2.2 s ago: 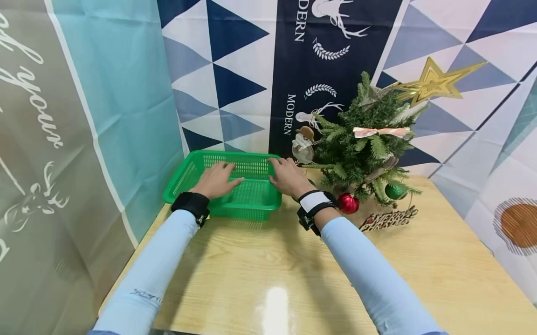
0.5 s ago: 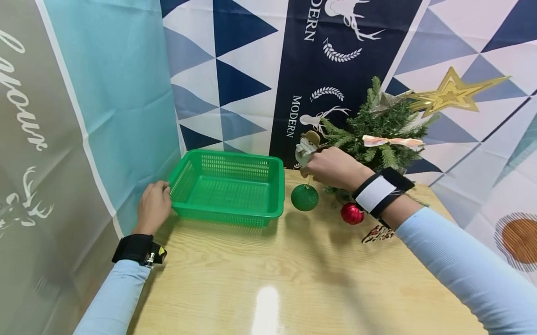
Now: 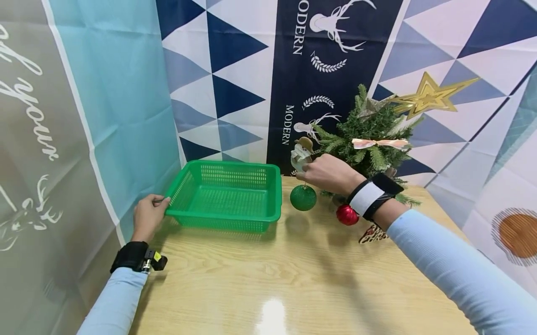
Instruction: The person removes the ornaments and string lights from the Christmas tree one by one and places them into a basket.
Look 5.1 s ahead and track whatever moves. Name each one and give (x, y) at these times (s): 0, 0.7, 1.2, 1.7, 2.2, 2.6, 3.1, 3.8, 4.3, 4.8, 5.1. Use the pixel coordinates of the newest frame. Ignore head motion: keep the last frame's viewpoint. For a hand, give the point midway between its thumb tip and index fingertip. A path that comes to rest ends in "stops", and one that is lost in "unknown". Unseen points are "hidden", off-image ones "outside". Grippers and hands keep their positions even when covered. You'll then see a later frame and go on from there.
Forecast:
green glitter ball ornament: (303, 197) (303, 197) (300, 189) (287, 191) (280, 193) (281, 193) (279, 196) (273, 196) (270, 198) (265, 199) (262, 201)
right hand: (316, 177) (317, 177) (315, 162) (303, 163) (295, 164) (291, 169) (291, 168) (285, 169) (282, 171) (277, 172) (273, 174)

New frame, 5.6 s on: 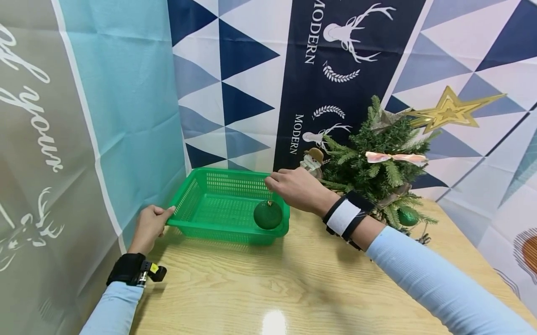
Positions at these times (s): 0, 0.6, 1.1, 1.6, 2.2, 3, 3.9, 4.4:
green glitter ball ornament: (268, 215) (261, 217) (260, 218) (259, 219) (252, 219) (245, 221) (238, 220) (229, 220)
right hand: (280, 187) (275, 190) (273, 192) (271, 193) (265, 196) (261, 200) (251, 201) (242, 204)

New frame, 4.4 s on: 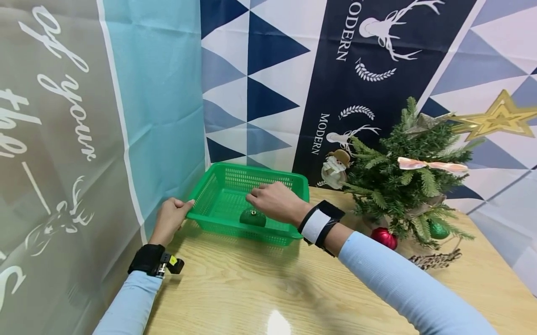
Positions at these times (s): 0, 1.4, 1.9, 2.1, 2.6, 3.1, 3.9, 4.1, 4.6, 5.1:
snowman ornament with brown hat: (335, 170) (338, 171) (338, 170) (337, 170) (343, 163) (345, 163) (337, 171) (336, 172) (320, 176) (314, 181)
right hand: (262, 202) (364, 143) (368, 140) (368, 137) (377, 129) (378, 128) (360, 137) (355, 140) (349, 144) (350, 151)

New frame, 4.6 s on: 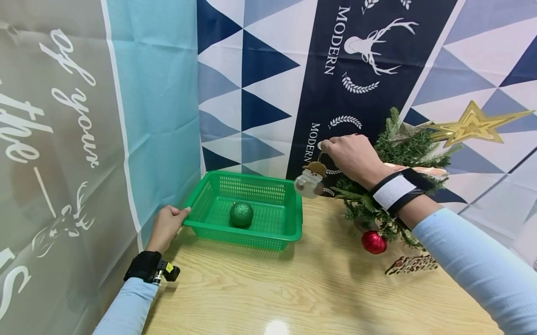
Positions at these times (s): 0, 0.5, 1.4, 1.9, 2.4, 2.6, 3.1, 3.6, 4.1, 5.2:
snowman ornament with brown hat: (310, 181) (304, 185) (305, 199) (295, 201) (294, 204) (294, 206) (287, 207) (283, 211) (281, 212) (267, 214)
right hand: (336, 150) (337, 157) (328, 167) (322, 172) (318, 174) (315, 176) (311, 179) (308, 178) (302, 180) (288, 182)

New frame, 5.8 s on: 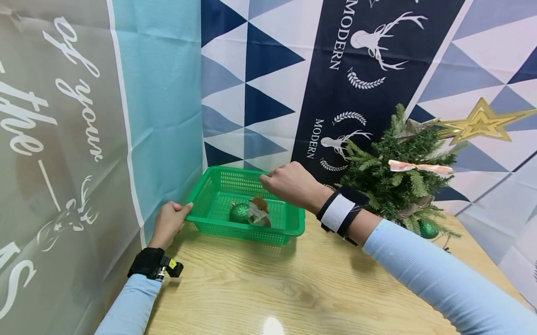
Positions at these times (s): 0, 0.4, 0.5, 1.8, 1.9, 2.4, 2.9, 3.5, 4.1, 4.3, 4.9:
pink ribbon bow: (419, 167) (419, 167) (419, 167) (417, 167) (417, 167) (420, 162) (404, 157) (381, 163) (366, 167) (358, 168) (336, 171)
right hand: (281, 184) (283, 188) (289, 187) (424, 169) (424, 170) (430, 163) (414, 158) (389, 164) (374, 168) (368, 168) (346, 174)

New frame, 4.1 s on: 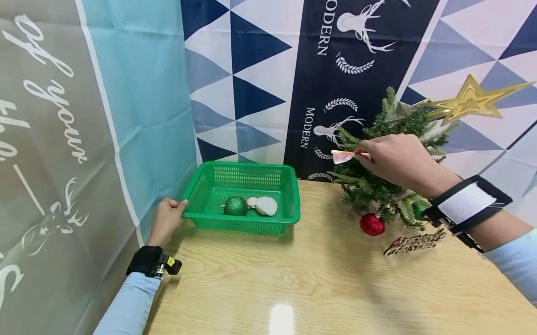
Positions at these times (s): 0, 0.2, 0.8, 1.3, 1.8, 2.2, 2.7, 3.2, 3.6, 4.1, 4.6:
pink ribbon bow: (357, 155) (349, 156) (327, 161) (324, 163) (316, 165) (308, 166) (302, 170) (294, 172) (292, 173) (288, 177) (283, 181)
right hand: (365, 155) (359, 156) (338, 163) (335, 165) (331, 168) (323, 170) (317, 171) (309, 174) (307, 176) (305, 179) (301, 183)

